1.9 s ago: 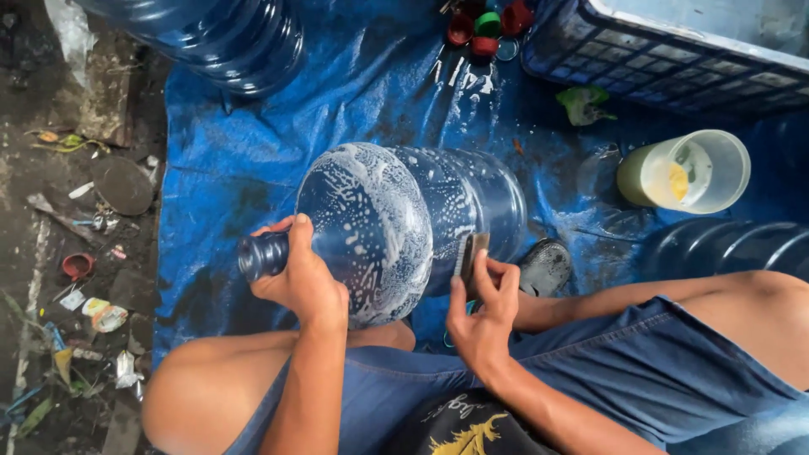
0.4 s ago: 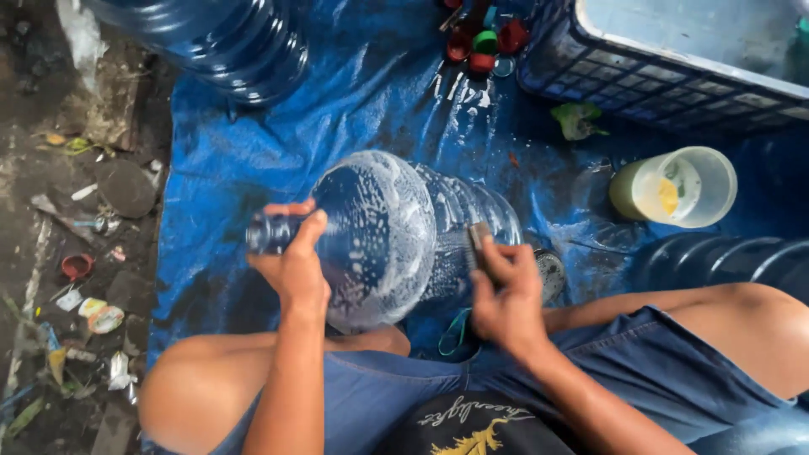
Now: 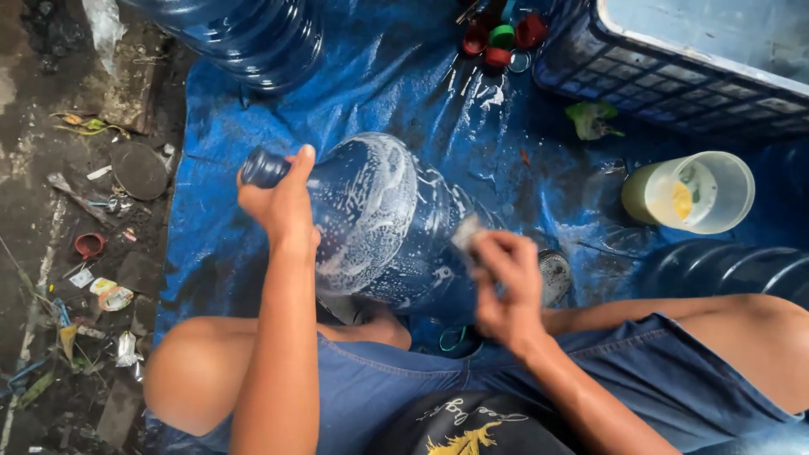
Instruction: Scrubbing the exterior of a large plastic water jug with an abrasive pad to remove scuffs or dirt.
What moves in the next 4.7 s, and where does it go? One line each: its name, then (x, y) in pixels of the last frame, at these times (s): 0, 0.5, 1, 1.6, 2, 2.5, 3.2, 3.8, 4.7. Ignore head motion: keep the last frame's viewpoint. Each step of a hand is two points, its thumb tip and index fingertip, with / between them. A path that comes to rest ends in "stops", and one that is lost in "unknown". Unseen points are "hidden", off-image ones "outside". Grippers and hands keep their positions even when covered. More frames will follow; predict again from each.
small gray scrubbing brush: (470, 241) (451, 239) (430, 254) (456, 238) (435, 249) (434, 271) (436, 269) (422, 258) (435, 192)
left hand: (314, 149)/(269, 159) (320, 150)/(281, 145) (315, 156)/(275, 153) (315, 159)/(281, 153) (315, 159)/(284, 153) (317, 161)/(288, 152) (324, 161)/(295, 151) (314, 165)/(285, 158) (318, 164)/(286, 158)
right hand: (481, 268)/(481, 238) (467, 275)/(455, 244) (452, 286)/(436, 257) (469, 264)/(455, 240) (458, 281)/(437, 255) (471, 302)/(440, 265) (459, 289)/(439, 266) (414, 272)/(437, 231) (443, 217)/(439, 185)

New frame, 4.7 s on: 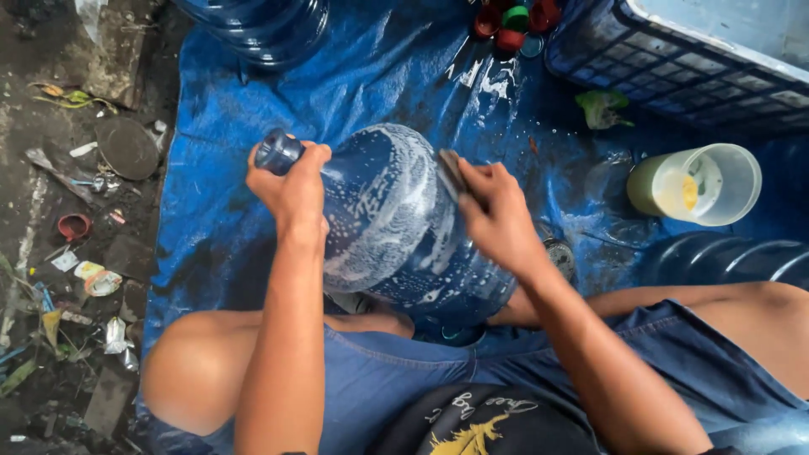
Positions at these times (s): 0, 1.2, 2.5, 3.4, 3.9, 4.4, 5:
small gray scrubbing brush: (454, 178) (461, 228) (481, 216) (497, 220) (470, 226) (471, 261) (451, 256)
left hand: (331, 145)/(297, 138) (336, 147)/(308, 133) (333, 158)/(297, 149) (342, 163)/(313, 143) (347, 164)/(319, 142) (347, 174)/(319, 148) (342, 171)/(317, 149)
right hand: (462, 204)/(458, 170) (477, 263)/(466, 231) (464, 242)/(477, 213) (513, 259)/(499, 219) (495, 268)/(478, 233) (502, 292)/(479, 257) (486, 287)/(465, 254)

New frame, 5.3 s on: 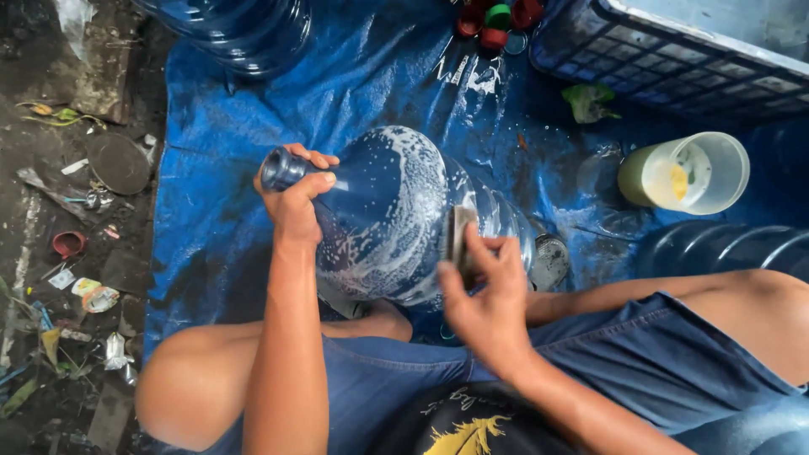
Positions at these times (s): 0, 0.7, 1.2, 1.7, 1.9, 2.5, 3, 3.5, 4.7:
small gray scrubbing brush: (461, 243) (467, 222) (474, 213) (472, 211) (455, 254) (443, 232) (422, 297) (459, 242) (469, 212)
left hand: (328, 177)/(310, 161) (345, 190)/(321, 170) (343, 185)/(314, 161) (331, 150)/(291, 140) (331, 157)/(299, 147) (329, 154)/(301, 145) (321, 152)/(293, 144) (327, 158)/(301, 149) (346, 171)/(319, 153)
right hand: (444, 267)/(467, 227) (459, 243)/(474, 205) (478, 249)/(475, 211) (483, 244)/(470, 211) (478, 273)/(460, 246) (468, 267)/(446, 238) (451, 317)/(425, 292) (465, 261)/(443, 237) (491, 245)/(474, 215)

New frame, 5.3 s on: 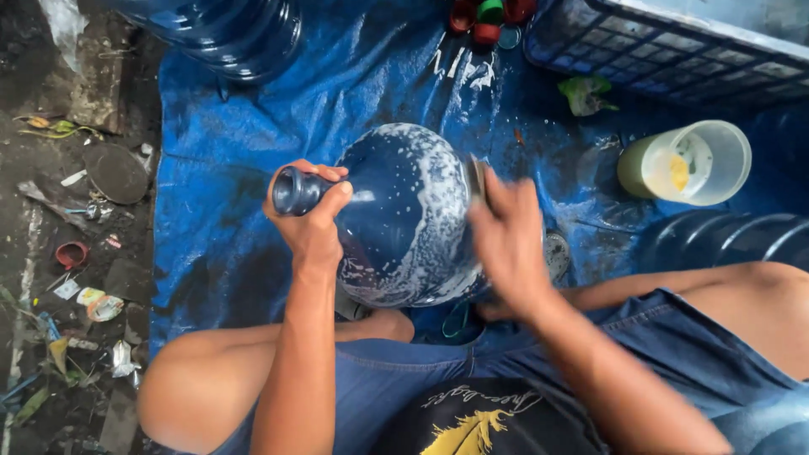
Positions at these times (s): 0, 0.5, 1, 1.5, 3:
small gray scrubbing brush: (478, 182) (478, 179) (465, 252) (472, 212) (464, 202)
left hand: (354, 182)/(317, 175) (355, 182)/(320, 173) (325, 190)/(289, 173) (321, 196)/(289, 171) (345, 198)/(313, 177)
right hand: (470, 217)/(487, 183) (471, 205)/(488, 195) (486, 270)/(470, 240) (491, 243)/(472, 214) (459, 231)/(468, 199)

